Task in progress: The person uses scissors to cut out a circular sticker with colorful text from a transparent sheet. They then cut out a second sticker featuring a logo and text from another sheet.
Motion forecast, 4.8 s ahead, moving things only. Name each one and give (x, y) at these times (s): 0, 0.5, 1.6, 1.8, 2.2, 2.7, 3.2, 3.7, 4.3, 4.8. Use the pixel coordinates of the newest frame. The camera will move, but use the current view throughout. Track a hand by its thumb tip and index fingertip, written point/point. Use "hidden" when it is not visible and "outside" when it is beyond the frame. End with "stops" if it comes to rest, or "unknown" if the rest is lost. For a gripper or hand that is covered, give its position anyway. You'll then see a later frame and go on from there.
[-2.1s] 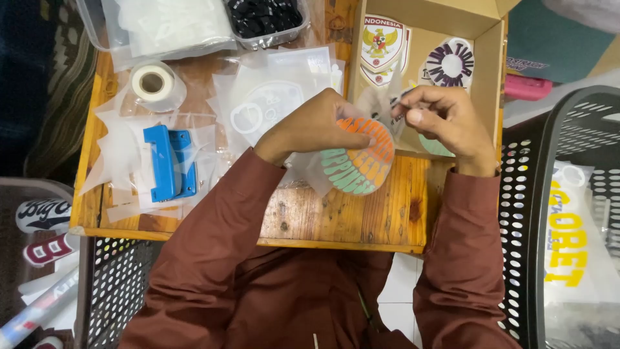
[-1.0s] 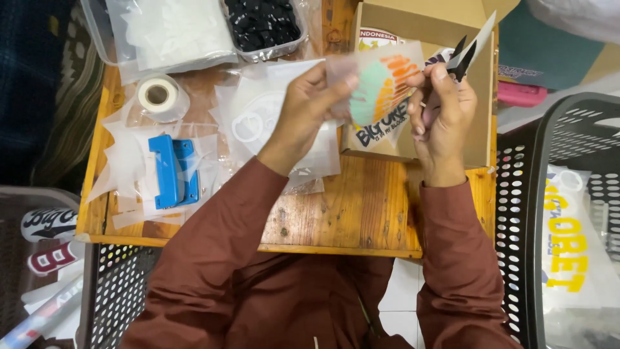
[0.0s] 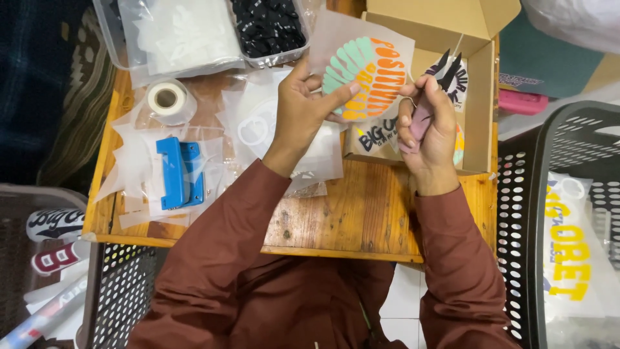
round green and orange lettered sticker: (364, 80) (339, 60) (357, 78) (364, 87) (368, 93) (370, 92) (370, 94) (370, 95) stops
small scissors with black blades and pink grip: (434, 89) (406, 93) (407, 97) (411, 98) (412, 96) stops
small translucent film offcut: (452, 58) (425, 69) hidden hidden hidden hidden hidden hidden hidden hidden
left hand: (357, 87)/(336, 48) (333, 66)/(331, 57) (349, 83)/(351, 57) (360, 92)/(364, 66) (364, 100)/(371, 73) (367, 98)/(371, 79) (366, 100)/(372, 85) (366, 101)/(373, 88) (367, 102)/(374, 92) (367, 106)/(374, 98)
right hand: (432, 82)/(420, 89) (397, 86)/(380, 86) (416, 87)/(399, 99) (419, 84)/(419, 110) (420, 87)/(412, 105) (421, 87)/(413, 101) stops

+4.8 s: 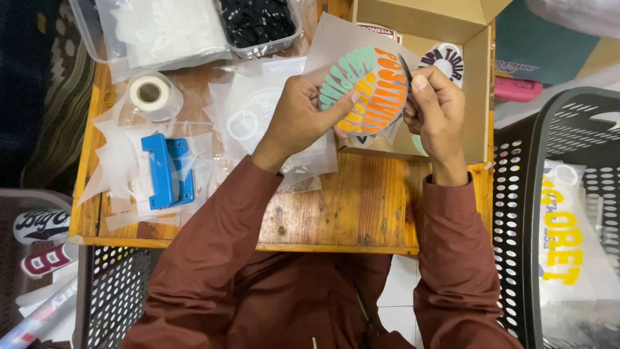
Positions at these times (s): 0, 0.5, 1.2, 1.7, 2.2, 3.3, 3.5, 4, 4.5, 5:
round green and orange lettered sticker: (364, 90) (364, 94) (364, 99) (364, 102) (363, 105) (364, 113) (364, 115) (363, 118) (362, 122) (361, 125)
small scissors with black blades and pink grip: (409, 81) (408, 81) (408, 85) (407, 86) (406, 87) (404, 91) (403, 92) (401, 93) (400, 96) (399, 100)
left hand: (360, 97)/(366, 88) (361, 100)/(366, 95) (361, 104)/(370, 88) (360, 107)/(369, 92) (360, 107)/(370, 98) (360, 117)/(366, 116) (360, 116)/(366, 116) (358, 121)/(365, 120) (357, 124)/(363, 124) (357, 129)/(358, 132)
right hand: (417, 79)/(410, 94) (418, 80)/(399, 88) (418, 83)/(397, 82) (418, 84)/(397, 81) (416, 86)/(395, 91) (414, 89)/(392, 91) (414, 91)/(394, 92) (412, 93)/(393, 91) (413, 97)/(393, 92) (412, 100)/(394, 96)

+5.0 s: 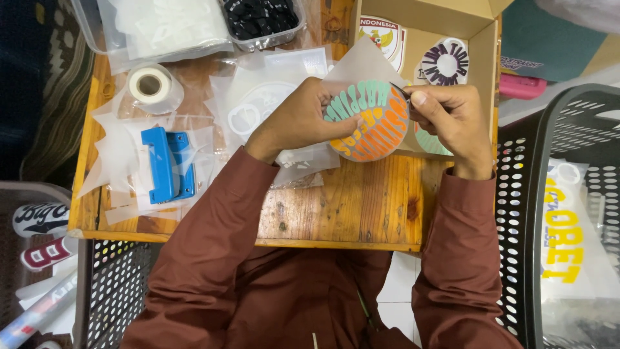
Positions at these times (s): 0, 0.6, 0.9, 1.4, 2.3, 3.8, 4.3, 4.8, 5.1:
round green and orange lettered sticker: (366, 119) (367, 123) (370, 106) (361, 83) (359, 88) (358, 93) (360, 96) stops
small scissors with black blades and pink grip: (404, 94) (403, 96) (412, 84) (408, 73) (404, 75) (404, 79) stops
left hand: (362, 123)/(363, 126) (362, 126)/(366, 126) (366, 109)/(369, 73) (362, 75)/(360, 80) (362, 81)/(362, 91) (359, 89)/(359, 96) (360, 91)/(359, 99) stops
right hand: (418, 94)/(399, 91) (414, 96)/(395, 92) (422, 86)/(403, 83) (421, 74)/(399, 83) (414, 76)/(394, 77) (416, 81)/(395, 80) (415, 81)/(394, 84) (414, 81)/(396, 93) (413, 81)/(395, 87)

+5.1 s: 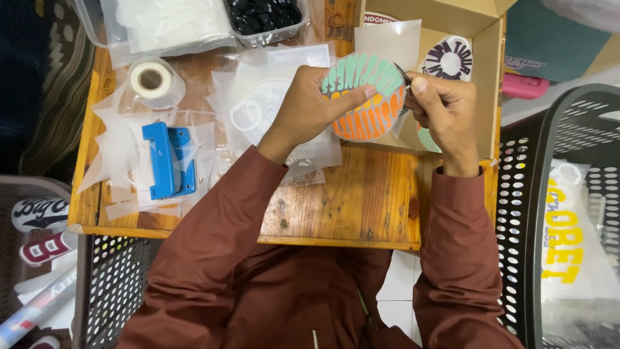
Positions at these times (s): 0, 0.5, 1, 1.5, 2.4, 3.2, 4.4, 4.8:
round green and orange lettered sticker: (363, 97) (365, 99) (366, 102) (366, 104) (366, 110) (367, 117) (366, 123) (366, 125)
small scissors with black blades and pink grip: (406, 80) (405, 80) (404, 80) (405, 83) (403, 88) (400, 92) (397, 98) (396, 99)
left hand: (364, 93)/(363, 99) (370, 93)/(368, 98) (366, 96)/(365, 97) (367, 100)/(366, 101) (369, 108)/(364, 113) (368, 113)/(364, 118) (368, 119)/(351, 131) (368, 121)/(350, 132)
right hand: (417, 78)/(398, 85) (417, 78)/(399, 93) (416, 80)/(394, 86) (414, 82)/(396, 82) (411, 88)/(392, 84) (408, 91)/(390, 83) (407, 97)/(389, 91) (406, 97)/(388, 92)

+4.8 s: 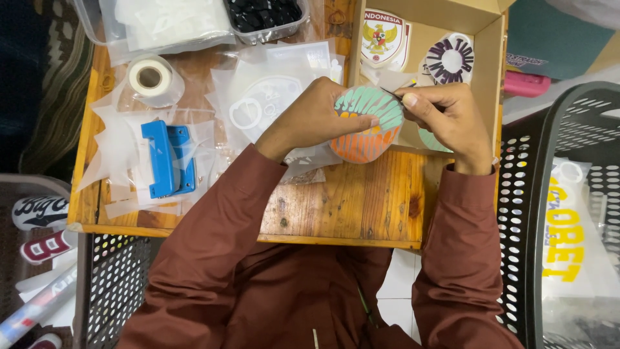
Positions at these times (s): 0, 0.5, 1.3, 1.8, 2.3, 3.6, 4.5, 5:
round green and orange lettered sticker: (367, 123) (366, 126) (366, 131) (365, 133) (364, 134) (364, 82) (489, 38) (482, 38)
small scissors with black blades and pink grip: (397, 97) (394, 98) (392, 101) (389, 102) (389, 102) (419, 83) (552, 41) (543, 43)
large translucent film offcut: hidden hidden hidden hidden hidden (389, 126) (395, 102) (397, 104)
left hand: (369, 119)/(350, 130) (369, 122)/(350, 132) (368, 127)/(346, 136) (373, 130)/(346, 139) (372, 131)/(344, 140) (366, 73)/(352, 101) (388, 105)/(395, 91) (386, 84)/(389, 96)
right hand: (407, 95)/(389, 90) (402, 98)/(385, 92) (400, 101)/(382, 94) (399, 102)/(380, 95) (399, 105)/(380, 97) (397, 91)/(401, 95) (531, 33)/(523, 61) (521, 37)/(514, 58)

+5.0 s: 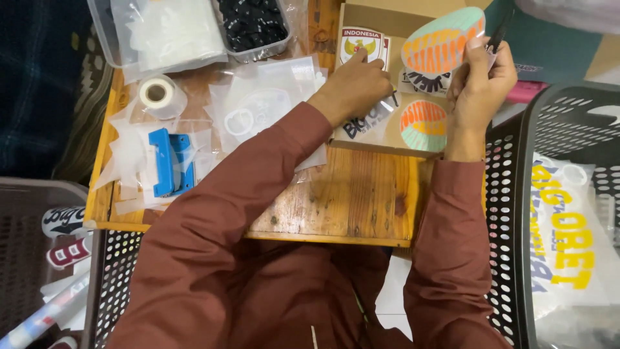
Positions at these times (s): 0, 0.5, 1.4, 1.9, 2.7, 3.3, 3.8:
round green and orange lettered sticker: (442, 43) (455, 40) (440, 45) stops
large translucent film offcut: (380, 109) (372, 47) (70, 126) (136, 160) (120, 141) (128, 136) (127, 130)
left hand: (368, 91)/(372, 101) (337, 57)/(342, 26) (53, 158)/(20, 128) (137, 183)/(128, 163) (111, 172)/(100, 152) (109, 159)/(108, 144) (104, 159)/(111, 148)
right hand: (475, 39)/(473, 58) (489, 38)/(493, 65) (475, 55)/(466, 83) (473, 56)/(465, 81) (472, 48)/(461, 88) (469, 50)/(453, 41) (467, 38)/(469, 56)

